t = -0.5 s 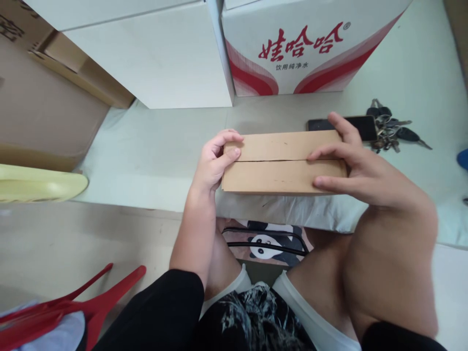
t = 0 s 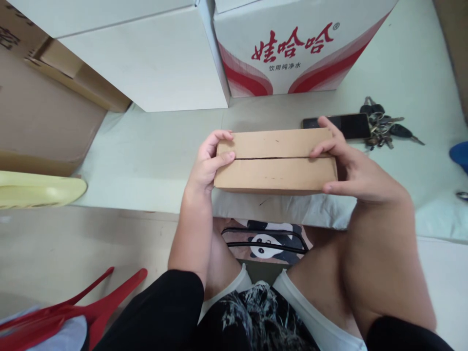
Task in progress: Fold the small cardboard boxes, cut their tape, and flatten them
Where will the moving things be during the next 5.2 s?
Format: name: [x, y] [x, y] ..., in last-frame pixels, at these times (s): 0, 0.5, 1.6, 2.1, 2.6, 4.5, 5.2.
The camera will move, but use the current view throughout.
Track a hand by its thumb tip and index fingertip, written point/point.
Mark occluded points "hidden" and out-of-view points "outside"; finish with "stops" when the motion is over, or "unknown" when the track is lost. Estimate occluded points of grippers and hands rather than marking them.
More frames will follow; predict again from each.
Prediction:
small brown cardboard box: [275, 161] [271, 162] [273, 153] [287, 172] [280, 168] [280, 169] [277, 169]
white utility knife: hidden hidden hidden hidden hidden [373, 169] [364, 165]
left hand: [237, 156]/[229, 141] [232, 153]/[221, 138] [213, 134]/[228, 142] unknown
right hand: [308, 189]/[305, 161] [300, 194]/[305, 158] [329, 186]/[318, 109] [329, 138]/[320, 132] [318, 143]/[308, 139] [416, 102]/[337, 167] [322, 153]/[314, 172]

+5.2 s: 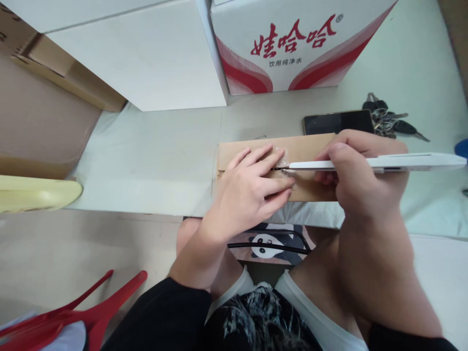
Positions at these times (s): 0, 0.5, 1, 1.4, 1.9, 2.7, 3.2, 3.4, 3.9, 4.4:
small brown cardboard box: [279, 169] [280, 169] [282, 169] [281, 169] [281, 168] [282, 156] [274, 171] [275, 180] [277, 167] [275, 153]
white utility knife: [377, 163] [372, 162] [395, 161] [425, 157] hidden hidden hidden hidden hidden hidden
left hand: [288, 188]/[293, 184] [288, 189]/[293, 185] [289, 189]/[293, 185] [287, 189]/[293, 186] [287, 187]/[293, 182] [217, 144]/[220, 143] [206, 158]/[238, 166] [216, 171]/[243, 156] [211, 166]/[232, 171] [190, 167]/[215, 166]
right hand: [329, 151]/[321, 171] [327, 154]/[328, 174] [344, 157]/[346, 176] [440, 142]/outside [330, 149]/[328, 147] [318, 158]/[320, 142] [321, 170]/[317, 200] [323, 187]/[295, 192] [321, 162]/[319, 183] [347, 136]/[348, 149]

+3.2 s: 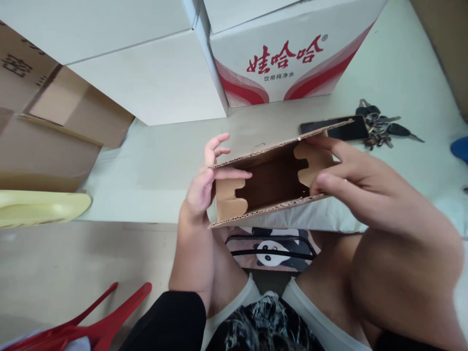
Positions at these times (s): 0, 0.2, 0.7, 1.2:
small brown cardboard box: [272, 177] [274, 186] [274, 174] [272, 161]
left hand: [209, 168]/[239, 174] [219, 180]/[243, 164] [213, 175]/[233, 179] [195, 177]/[218, 175]
right hand: [315, 175]/[315, 204] [319, 192]/[294, 196] [315, 168]/[315, 188] [337, 143]/[341, 154]

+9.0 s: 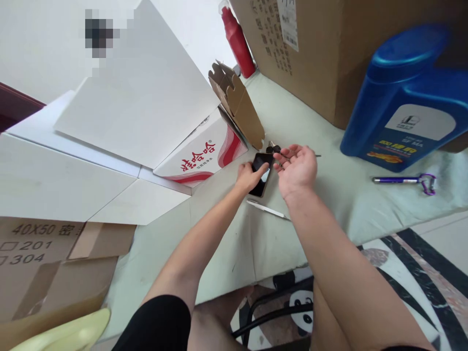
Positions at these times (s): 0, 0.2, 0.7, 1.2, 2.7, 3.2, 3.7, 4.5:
small brown cardboard box: [105, 240] [105, 240] [105, 240] [105, 240] [105, 240] [105, 240] [124, 253] [209, 257]
black smartphone: hidden [261, 172] [247, 181] [244, 183] [249, 185] stops
right hand: [300, 146]/[286, 149] [309, 146]/[296, 149] [285, 156]/[276, 161] [263, 164]/[255, 169] [185, 247]/[191, 240] [84, 292]/[68, 301] [94, 284]/[100, 285] [176, 320]/[168, 336]

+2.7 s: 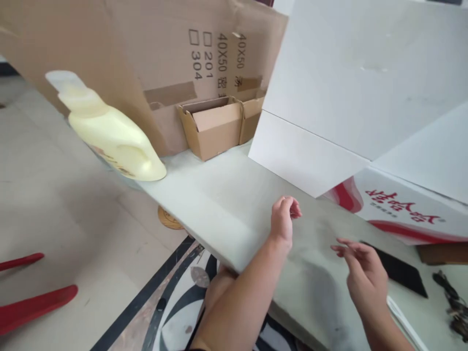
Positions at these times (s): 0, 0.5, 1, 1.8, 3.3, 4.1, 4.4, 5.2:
small brown cardboard box: [212, 128] [212, 128] [212, 140] [420, 322] outside [361, 327] [357, 332] [364, 338]
left hand: [293, 198]/[296, 206] [236, 187]/[240, 193] [228, 186]/[236, 196] [445, 328]/[438, 340] outside outside/[367, 317] outside/[361, 302] outside/[364, 324]
right hand: [340, 247]/[347, 249] [209, 141]/[192, 129] [215, 145]/[211, 150] outside outside outside outside outside

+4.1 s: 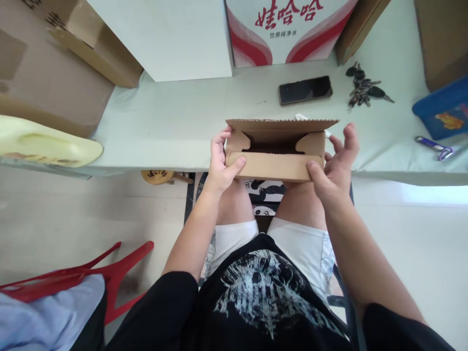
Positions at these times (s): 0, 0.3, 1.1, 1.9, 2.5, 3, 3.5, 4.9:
small brown cardboard box: [276, 151] [277, 157] [279, 159] [285, 163] [282, 145] [282, 143] [282, 143] [280, 149]
white utility knife: [303, 118] [303, 118] [303, 118] [303, 118] [303, 118] [303, 118] [440, 90] [334, 130]
left hand: [244, 163]/[230, 134] [244, 164]/[230, 129] [235, 173]/[238, 141] [242, 124]/[252, 148] [268, 120]/[272, 116] [285, 137]/[288, 127] [285, 146]/[288, 127] [288, 147]/[290, 129]
right hand: [306, 166]/[339, 129] [308, 166]/[323, 136] [298, 179]/[311, 145] [320, 151]/[320, 137] [306, 126]/[306, 122] [318, 135]/[316, 130] [367, 117]/[378, 111] [300, 126]/[304, 137]

